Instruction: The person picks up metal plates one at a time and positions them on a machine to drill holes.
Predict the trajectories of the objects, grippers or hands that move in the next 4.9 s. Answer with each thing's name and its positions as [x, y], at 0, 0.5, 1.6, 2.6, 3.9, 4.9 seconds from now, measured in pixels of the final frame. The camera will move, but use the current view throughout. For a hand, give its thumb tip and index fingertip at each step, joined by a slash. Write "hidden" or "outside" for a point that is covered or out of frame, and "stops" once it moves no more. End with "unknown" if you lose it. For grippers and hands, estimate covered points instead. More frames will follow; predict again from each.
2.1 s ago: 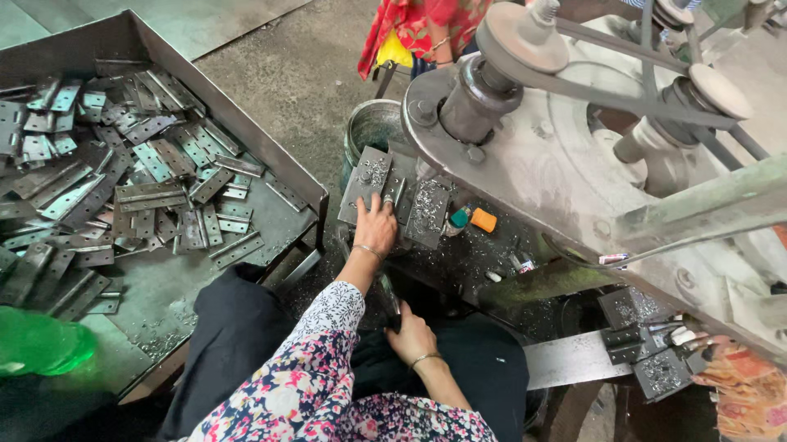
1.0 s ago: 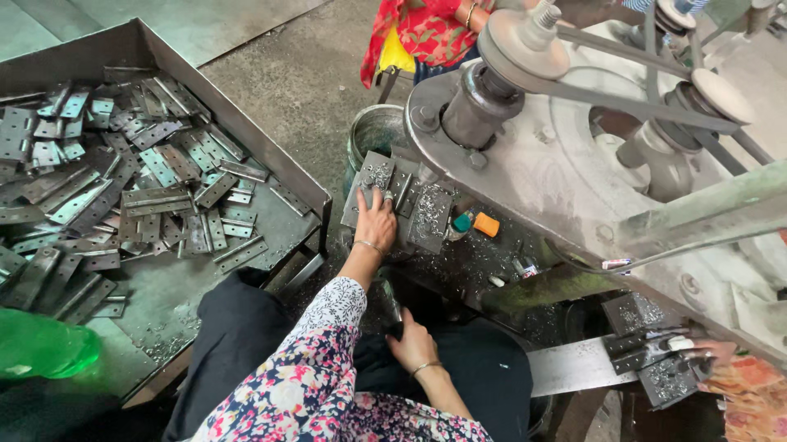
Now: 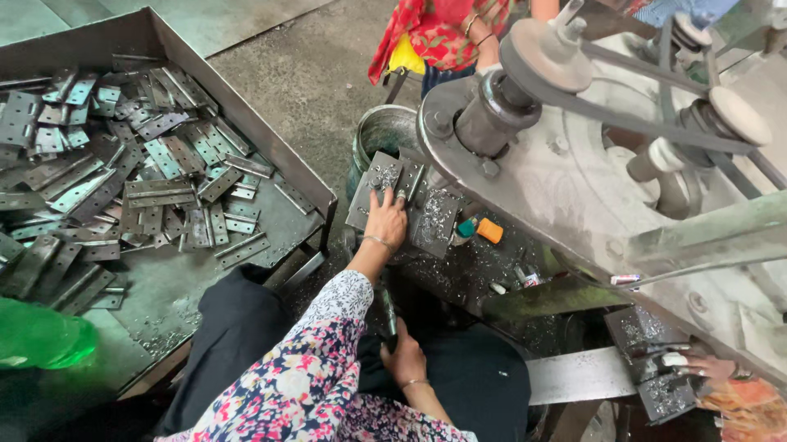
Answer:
bent metal lever handle: [387, 307] [392, 304] [388, 311] [390, 280] [394, 286] [388, 298]
steel hinge plate: [241, 250] [241, 250] [241, 250] [235, 269] [385, 206] [402, 201]
left hand: [400, 220]/[397, 215] [402, 219]/[398, 213] [398, 224]/[396, 222] [227, 275]/[232, 266] [376, 215]/[371, 193] [393, 235]/[389, 228]
right hand: [383, 346]/[398, 316] [388, 344]/[403, 313] [382, 348]/[398, 318] [399, 331]/[412, 304] [395, 338]/[410, 306] [383, 343]/[400, 307]

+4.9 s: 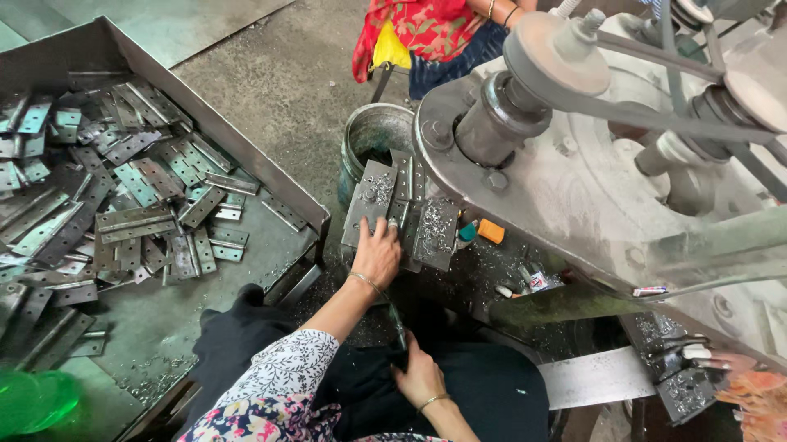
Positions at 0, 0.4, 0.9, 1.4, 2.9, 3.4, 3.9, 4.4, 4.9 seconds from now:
steel hinge plate: [403, 223] [400, 218] [400, 209] [401, 204] [394, 245] [398, 245] [403, 252] [398, 225] [400, 222]
left hand: [394, 252]/[389, 244] [391, 253]/[386, 246] [395, 238]/[390, 233] [394, 227]/[392, 224] [378, 284]/[377, 276] [389, 264]/[394, 250] [382, 241]/[384, 227] [392, 254]/[387, 250] [393, 253]/[389, 248]
right hand: [394, 369]/[408, 327] [386, 365]/[403, 329] [386, 370]/[406, 333] [396, 370]/[410, 332] [398, 362]/[410, 327] [402, 334]/[420, 308] [423, 278]/[425, 263] [402, 349]/[416, 316] [399, 369]/[413, 332]

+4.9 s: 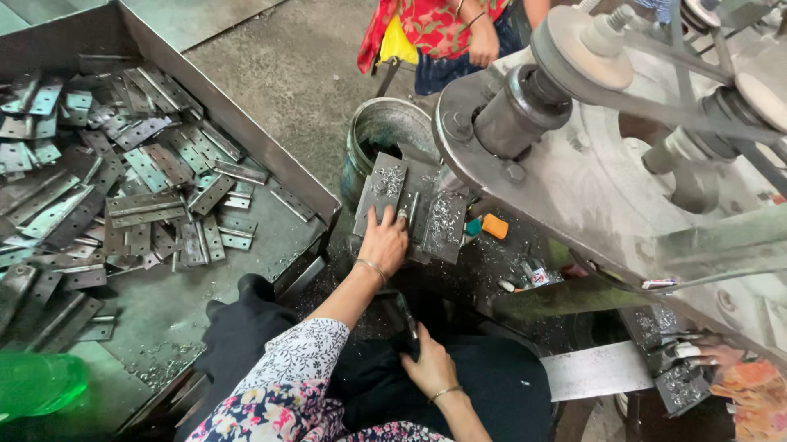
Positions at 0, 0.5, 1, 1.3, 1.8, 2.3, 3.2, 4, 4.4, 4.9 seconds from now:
steel hinge plate: [408, 212] [411, 205] [411, 192] [420, 181] stops
steel hinge plate: [193, 242] [193, 242] [193, 242] [193, 242] [193, 242] [203, 233] [417, 227] [408, 209] [407, 211] [408, 204]
steel hinge plate: [213, 238] [213, 238] [213, 238] [213, 238] [213, 238] [223, 225] [197, 253] stops
left hand: [401, 243]/[396, 239] [402, 228]/[398, 224] [404, 230]/[399, 221] [409, 225]/[405, 215] [335, 198]/[333, 191] [233, 247]/[237, 239] [417, 262]/[427, 247] [400, 249]/[393, 244] [402, 245]/[395, 242] [404, 237]/[399, 235]
right hand: [404, 356]/[418, 321] [403, 359]/[419, 324] [402, 350]/[417, 315] [395, 360]/[411, 326] [417, 344]/[427, 315] [420, 342]/[432, 311] [410, 345]/[419, 311] [401, 352]/[413, 317] stops

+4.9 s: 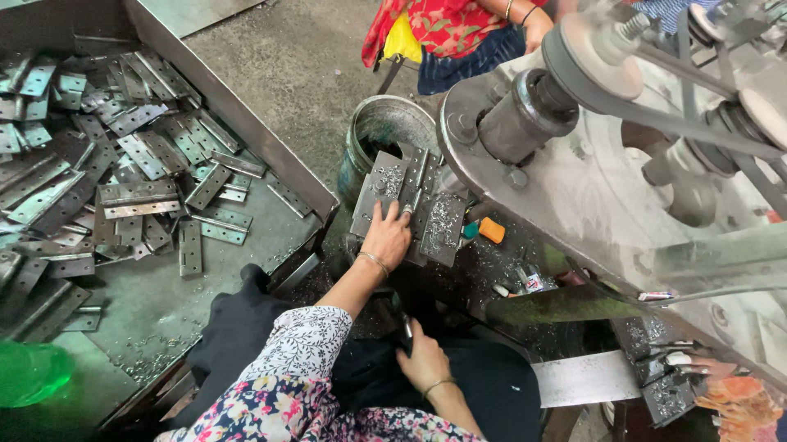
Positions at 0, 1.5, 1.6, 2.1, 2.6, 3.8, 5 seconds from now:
steel hinge plate: [412, 205] [416, 193] [417, 193] [422, 185] [407, 229] [431, 241] [409, 205]
left hand: [404, 237]/[399, 235] [406, 228]/[400, 223] [407, 226]/[401, 220] [409, 217]/[404, 210] [391, 265]/[388, 258] [392, 222]/[391, 208] [398, 231]/[396, 227]
right hand: [398, 352]/[411, 319] [391, 351]/[408, 318] [397, 354]/[413, 316] [390, 356]/[408, 325] [397, 350]/[413, 316] [450, 259]/[460, 246] [400, 354]/[415, 315]

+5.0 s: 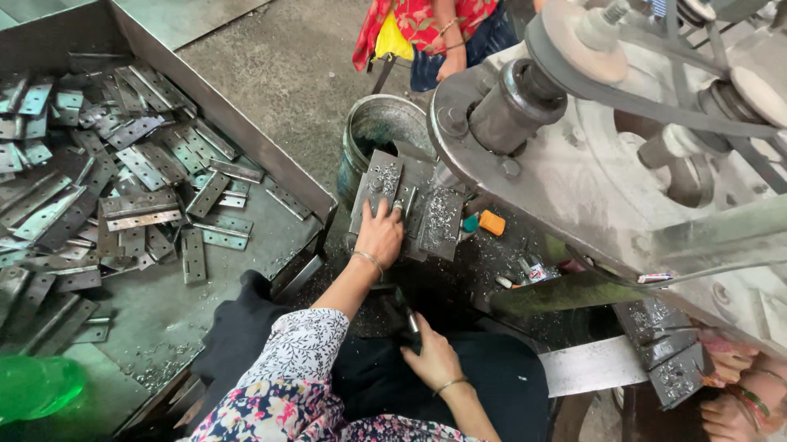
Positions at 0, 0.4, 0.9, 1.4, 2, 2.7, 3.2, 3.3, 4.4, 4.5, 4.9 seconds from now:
bent metal lever handle: [398, 297] [396, 311] [396, 309] [395, 314] [392, 317] [400, 287] [402, 285] [402, 286] [398, 298] stops
steel hinge plate: [405, 205] [404, 203] [407, 196] [409, 193] [410, 188] [414, 183] stops
steel hinge plate: [193, 255] [193, 255] [193, 255] [193, 255] [193, 255] [200, 259] [217, 276] [217, 279] [407, 231] [405, 231] [403, 216]
left hand: [396, 232]/[394, 228] [397, 232]/[393, 228] [396, 230]/[392, 224] [399, 234]/[395, 228] [401, 232]/[398, 224] [228, 255]/[226, 246] [209, 282]/[195, 271] [209, 282]/[194, 270] [392, 257]/[393, 237] [393, 259]/[392, 248] [394, 248]/[391, 243]
right hand: [405, 353]/[418, 313] [396, 358]/[410, 320] [398, 358]/[411, 317] [393, 355]/[409, 321] [393, 360]/[408, 327] [419, 339]/[429, 308] [418, 337]/[429, 306] [419, 338]/[428, 308] [405, 344]/[419, 306] [405, 343]/[417, 306] [400, 351]/[414, 315]

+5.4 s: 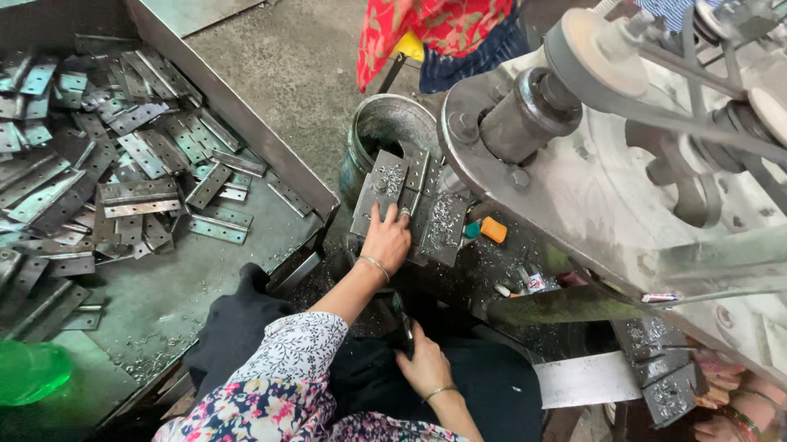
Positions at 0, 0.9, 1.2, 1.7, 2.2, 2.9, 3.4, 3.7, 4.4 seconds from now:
bent metal lever handle: [397, 304] [396, 312] [400, 302] [401, 306] [436, 316] [427, 347] stops
steel hinge plate: [409, 206] [413, 206] [410, 206] [420, 211] [382, 268] outside hidden hidden hidden
left hand: [404, 241]/[399, 237] [403, 234]/[399, 230] [400, 236]/[396, 230] [401, 236]/[400, 228] [366, 269]/[365, 247] outside unknown
right hand: [399, 355]/[412, 318] [393, 357]/[408, 324] [401, 350]/[416, 317] [398, 356]/[418, 318] [441, 341]/[453, 304] outside unknown

